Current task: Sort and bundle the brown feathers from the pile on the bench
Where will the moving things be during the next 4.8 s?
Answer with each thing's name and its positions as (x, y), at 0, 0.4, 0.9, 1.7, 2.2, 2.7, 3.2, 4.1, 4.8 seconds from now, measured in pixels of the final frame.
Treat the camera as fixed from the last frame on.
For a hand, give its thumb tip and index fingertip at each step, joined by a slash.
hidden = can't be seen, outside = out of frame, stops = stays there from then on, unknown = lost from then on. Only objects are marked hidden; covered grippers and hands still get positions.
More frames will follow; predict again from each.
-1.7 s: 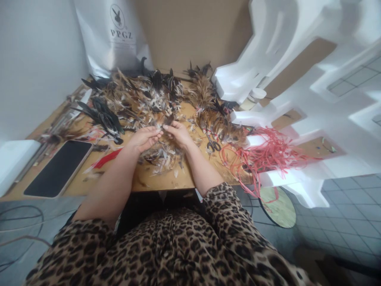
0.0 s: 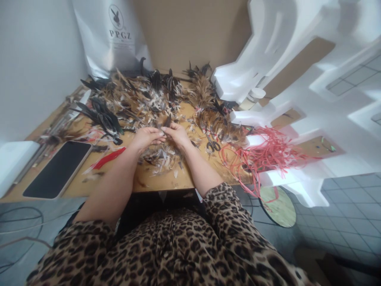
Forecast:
left hand: (165, 135)/(164, 135) (161, 132)/(160, 132) (161, 131)/(160, 131) (159, 129)/(157, 129) (157, 127)/(156, 128) (157, 127)/(157, 129) (158, 128)/(157, 128) (162, 131)/(163, 131) (162, 131)/(161, 131)
right hand: (162, 127)/(166, 131) (160, 130)/(163, 128) (159, 134)/(160, 127) (169, 126)/(169, 122) (172, 131)/(175, 129) (175, 128)/(175, 129) (176, 126)/(175, 127) (163, 125)/(165, 125) (166, 122)/(166, 123)

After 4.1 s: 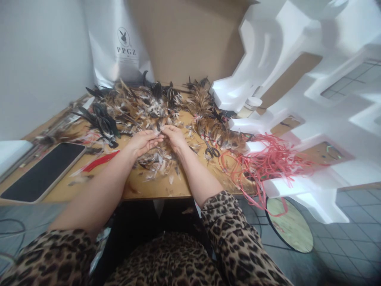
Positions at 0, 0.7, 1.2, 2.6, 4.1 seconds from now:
small bunch of brown feathers: (158, 126) (157, 125) (153, 123) (155, 125) (150, 122)
left hand: (159, 135)/(160, 135) (159, 134)/(158, 134) (155, 132)/(154, 132) (158, 133)/(156, 134) (152, 130)/(152, 130)
right hand: (160, 128)/(162, 129) (163, 125)/(163, 127) (172, 131)/(174, 133) (164, 133)/(165, 134) (178, 125)/(178, 127)

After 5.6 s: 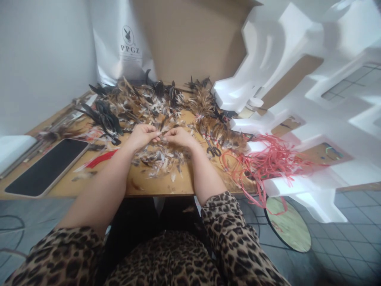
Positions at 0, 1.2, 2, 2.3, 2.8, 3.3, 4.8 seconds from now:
left hand: (162, 134)/(160, 136) (161, 131)/(161, 132) (161, 130)/(161, 131) (158, 127)/(156, 128) (158, 128)/(158, 129) (157, 127)/(157, 126) (161, 130)/(159, 131)
right hand: (164, 139)/(164, 140) (162, 127)/(165, 129) (168, 125)/(169, 126) (181, 129)/(180, 129) (179, 129)/(178, 130) (168, 122)/(169, 122) (161, 128)/(163, 130)

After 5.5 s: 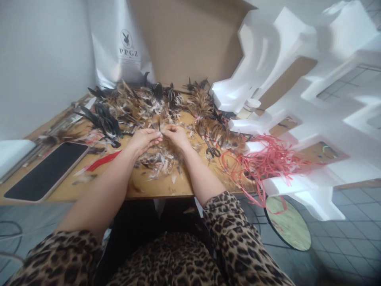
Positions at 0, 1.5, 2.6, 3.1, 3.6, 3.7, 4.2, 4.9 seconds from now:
small bunch of brown feathers: (159, 126) (160, 126) (149, 118) (151, 119) (153, 121) (155, 123) (160, 126) (158, 125)
left hand: (162, 134)/(161, 134) (161, 135)/(160, 136) (153, 127)/(152, 127) (153, 128)/(154, 127) (154, 127)/(154, 129) (157, 130)/(157, 131) (161, 136)/(160, 137) (159, 134)/(160, 132)
right hand: (161, 131)/(163, 132) (160, 130)/(165, 132) (174, 119)/(173, 121) (168, 120)/(168, 122) (166, 131)/(166, 133) (166, 134)/(166, 137) (164, 136)/(165, 138) (165, 125)/(166, 123)

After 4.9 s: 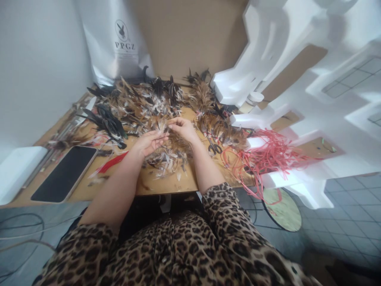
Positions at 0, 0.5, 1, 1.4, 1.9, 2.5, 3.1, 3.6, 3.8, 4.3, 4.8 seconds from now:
small bunch of brown feathers: (161, 126) (158, 124) (158, 122) (160, 122) (158, 122) (152, 121) (153, 121) (151, 120) (152, 120) (156, 123) (150, 119)
left hand: (163, 135)/(164, 133) (160, 131)/(159, 131) (160, 130)/(160, 130) (162, 131)/(161, 131) (162, 131)/(162, 133) (155, 126)/(155, 128) (156, 127)/(155, 129) (154, 126)/(154, 128) (155, 127)/(154, 127) (158, 130)/(159, 130) (152, 125)/(151, 127)
right hand: (169, 126)/(169, 124) (166, 122)/(168, 121) (161, 127)/(163, 128) (163, 127)/(165, 128) (162, 126)/(164, 129) (171, 125)/(172, 126) (170, 129)/(173, 128) (179, 120)/(179, 118) (180, 120)/(179, 118) (177, 126)/(175, 124) (170, 124)/(171, 126)

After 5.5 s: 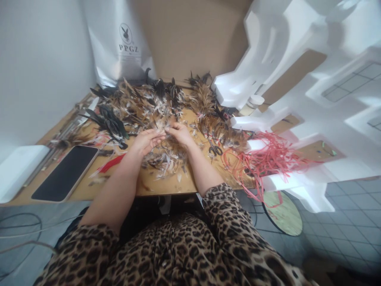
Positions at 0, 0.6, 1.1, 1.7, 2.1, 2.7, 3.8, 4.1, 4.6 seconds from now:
right hand: (165, 129)/(168, 131) (173, 129)/(172, 130) (175, 128)/(173, 126) (171, 126)/(169, 126) (171, 122)/(171, 126) (163, 126)/(167, 129) (164, 128)/(167, 131) (163, 129)/(166, 131) (175, 146)/(177, 145)

